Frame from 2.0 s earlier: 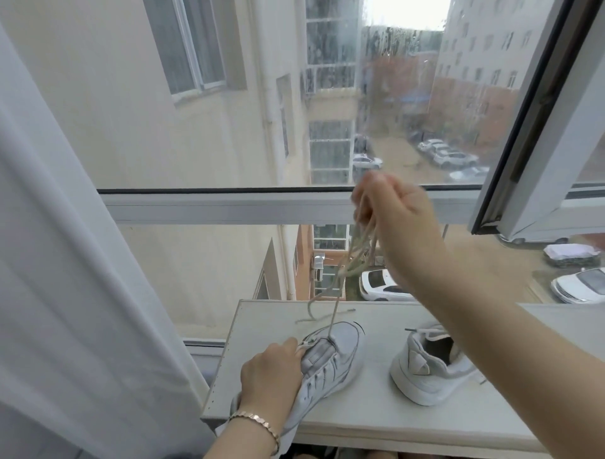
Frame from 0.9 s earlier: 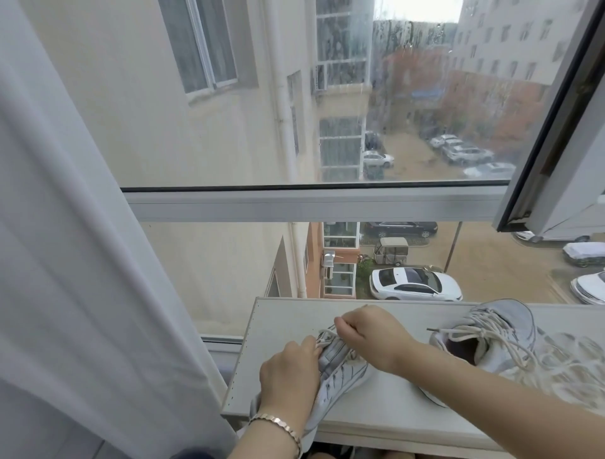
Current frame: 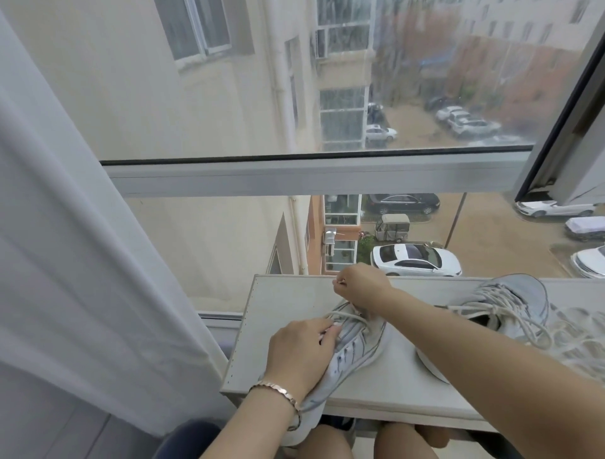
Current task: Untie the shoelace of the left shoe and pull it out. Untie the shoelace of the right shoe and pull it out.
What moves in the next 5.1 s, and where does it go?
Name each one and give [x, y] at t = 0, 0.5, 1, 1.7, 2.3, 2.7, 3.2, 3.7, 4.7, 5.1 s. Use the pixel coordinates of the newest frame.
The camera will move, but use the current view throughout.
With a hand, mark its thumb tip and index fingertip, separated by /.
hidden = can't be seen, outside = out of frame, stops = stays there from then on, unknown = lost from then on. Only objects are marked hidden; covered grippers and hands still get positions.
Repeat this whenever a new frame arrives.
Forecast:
white and grey sneaker: [323, 371] [327, 369] [316, 360] [312, 367] [299, 332] [317, 332] [317, 332] [317, 332] [317, 332] [316, 337]
off-white shoelace: [354, 312] [361, 310] [387, 316] [363, 329] [364, 265] [430, 228] [414, 283] [275, 364] outside hidden
left hand: [338, 317]/[334, 333] [337, 316]/[334, 333] [344, 319]/[325, 318] [376, 354]/[350, 357] [345, 301]/[331, 313] [426, 276]/[389, 217] [311, 220]/[313, 233] [291, 332]/[301, 331] [158, 426]/[162, 407] [315, 354]/[305, 306]
right hand: [338, 276]/[350, 287] [363, 279]/[359, 282] [353, 300]/[364, 307] [365, 295]/[360, 298] [365, 217]/[373, 226] [412, 185]/[455, 179] [435, 197]/[459, 235] [271, 301]/[267, 328] [243, 423]/[234, 428] [396, 322]/[388, 319]

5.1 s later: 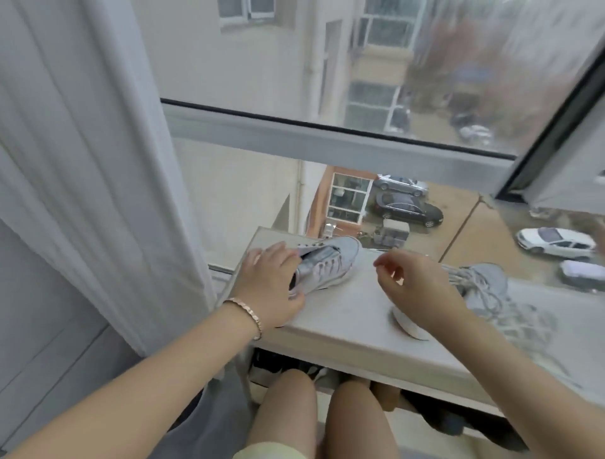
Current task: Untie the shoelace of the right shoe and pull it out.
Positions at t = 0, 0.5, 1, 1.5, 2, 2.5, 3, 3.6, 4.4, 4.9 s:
white and grey sneaker: [310, 269] [317, 265] [324, 265] stops
white and grey sneaker: [461, 298] [438, 295] [384, 303] [382, 303] [381, 305] [388, 308] [395, 309] [380, 302] [383, 299] [383, 296]
off-white shoelace: [469, 282] [470, 277] [415, 272] [421, 274] [419, 271] [451, 274] [421, 275] [401, 258] [407, 270] [408, 266]
left hand: [306, 283]/[305, 246] [321, 280]/[311, 279] [398, 284]/[389, 278] [398, 281]/[393, 291] [397, 277]/[396, 285] [403, 282]/[396, 288] [412, 283]/[398, 292] [381, 226]/[377, 240] [409, 287]/[389, 262] [402, 310]/[385, 292]
right hand: [377, 267]/[371, 266] [405, 299]/[423, 315] [398, 298]/[398, 297] [419, 289]/[422, 304] [407, 288]/[419, 306] [514, 240]/[518, 246] [427, 284]/[424, 263] [396, 283]/[393, 273] [404, 278]/[407, 286] [397, 280]/[403, 287]

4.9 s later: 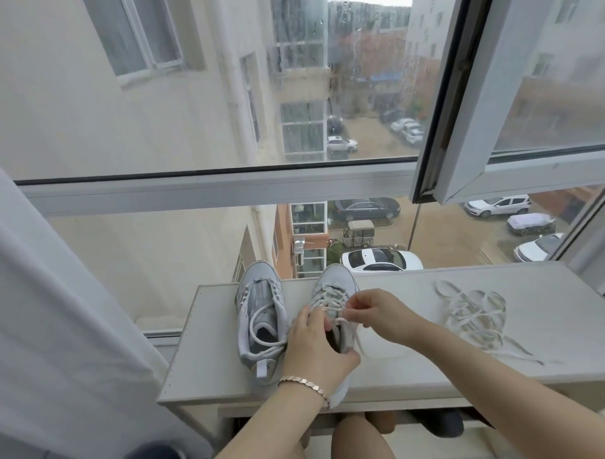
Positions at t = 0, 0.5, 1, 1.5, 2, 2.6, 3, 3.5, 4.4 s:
white and grey sneaker: [333, 331] [350, 332] [351, 332] [350, 328] [346, 333] [349, 331] stops
off-white shoelace: [337, 305] [354, 304] [361, 297] [358, 302] [335, 312] [353, 312] [361, 303] [372, 289] [391, 295]
left hand: [351, 344]/[330, 330] [355, 344]/[343, 323] [355, 348]/[341, 323] [358, 344]/[343, 319] [355, 345]/[319, 297] [356, 345]/[328, 310] [356, 345]/[327, 306] [355, 345]/[330, 311] [356, 342]/[329, 306]
right hand: [340, 312]/[346, 319] [354, 270]/[359, 272] [385, 262]/[395, 277] [364, 302]/[355, 291] [331, 306]/[324, 308] [337, 311]/[347, 317] [352, 281]/[362, 301] [380, 240]/[410, 257] [409, 211]/[401, 213]

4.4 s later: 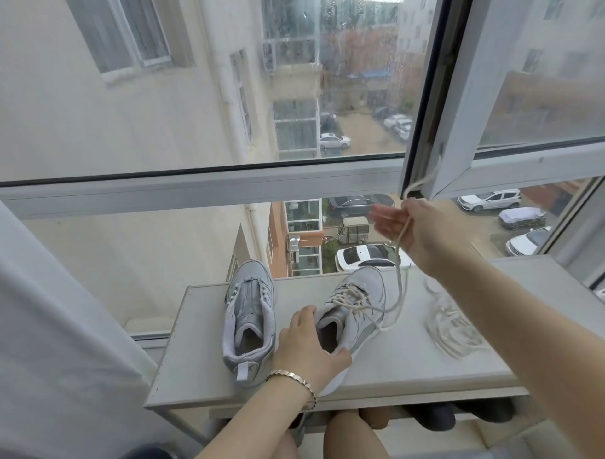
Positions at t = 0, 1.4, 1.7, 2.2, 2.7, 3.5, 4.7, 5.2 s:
white and grey sneaker: [342, 326] [340, 333] [343, 337] stops
off-white shoelace: [380, 293] [368, 320] [367, 321] [361, 317] [363, 330] [363, 327] [371, 315] [376, 335]
left hand: [346, 341]/[318, 305] [317, 302]/[323, 302] [320, 310]/[327, 308] [313, 313]/[318, 311] [322, 303]/[325, 308] [320, 303]/[324, 310] [316, 306]/[321, 309] [317, 307]/[322, 307]
right hand: [397, 208]/[388, 210] [350, 285]/[350, 295] [328, 270]/[351, 289] [359, 265]/[373, 265] [325, 304]/[326, 303] [333, 296]/[329, 299] [392, 287]/[394, 296] [343, 306]/[357, 321]

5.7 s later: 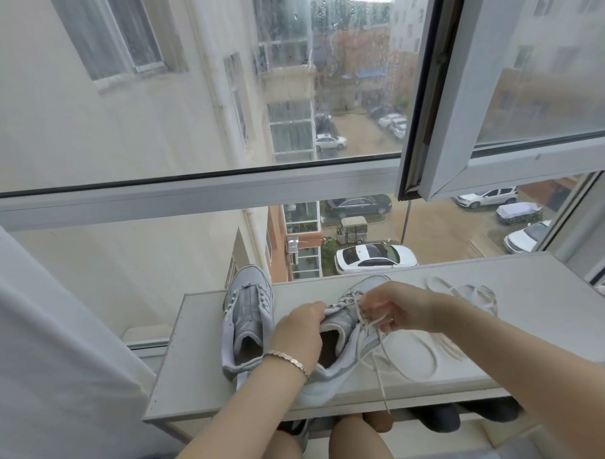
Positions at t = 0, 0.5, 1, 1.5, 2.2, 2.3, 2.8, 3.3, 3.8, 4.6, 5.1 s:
off-white shoelace: [378, 333] [380, 324] [381, 320] [382, 316] [351, 313] [353, 314] [373, 322] [373, 330] [361, 332] [362, 329] [367, 315]
left hand: [313, 313]/[324, 309] [315, 317]/[319, 320] [312, 318]/[318, 320] [308, 317]/[313, 314] [360, 361]/[336, 361] [356, 348]/[336, 353] [357, 346]/[324, 362] [357, 348]/[325, 363] [361, 349]/[330, 358] stops
right hand: [361, 308]/[374, 307] [379, 310]/[392, 312] [399, 284]/[423, 289] [410, 270]/[414, 265] [353, 328]/[355, 323] [356, 326]/[355, 324] [387, 312]/[389, 319] [362, 295]/[376, 306] [334, 307]/[333, 309] [333, 305]/[329, 304] [386, 287]/[386, 295]

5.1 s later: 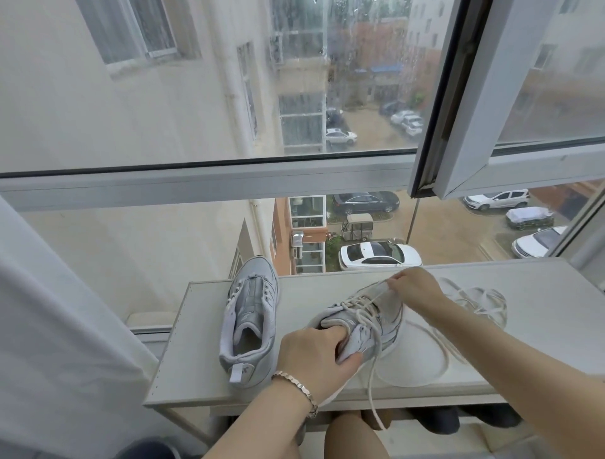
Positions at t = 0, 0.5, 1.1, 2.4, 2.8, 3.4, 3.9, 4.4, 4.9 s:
off-white shoelace: [372, 312] [369, 323] [373, 327] [371, 325] [373, 317] [373, 323] [386, 335] [387, 343] [385, 341]
right hand: [393, 285]/[393, 294] [352, 291]/[345, 292] [339, 307]/[333, 304] [351, 287]/[349, 293] [387, 274]/[379, 281] [354, 310]/[356, 309] [376, 314]/[401, 338] [356, 325]/[375, 335] [368, 326]/[372, 327]

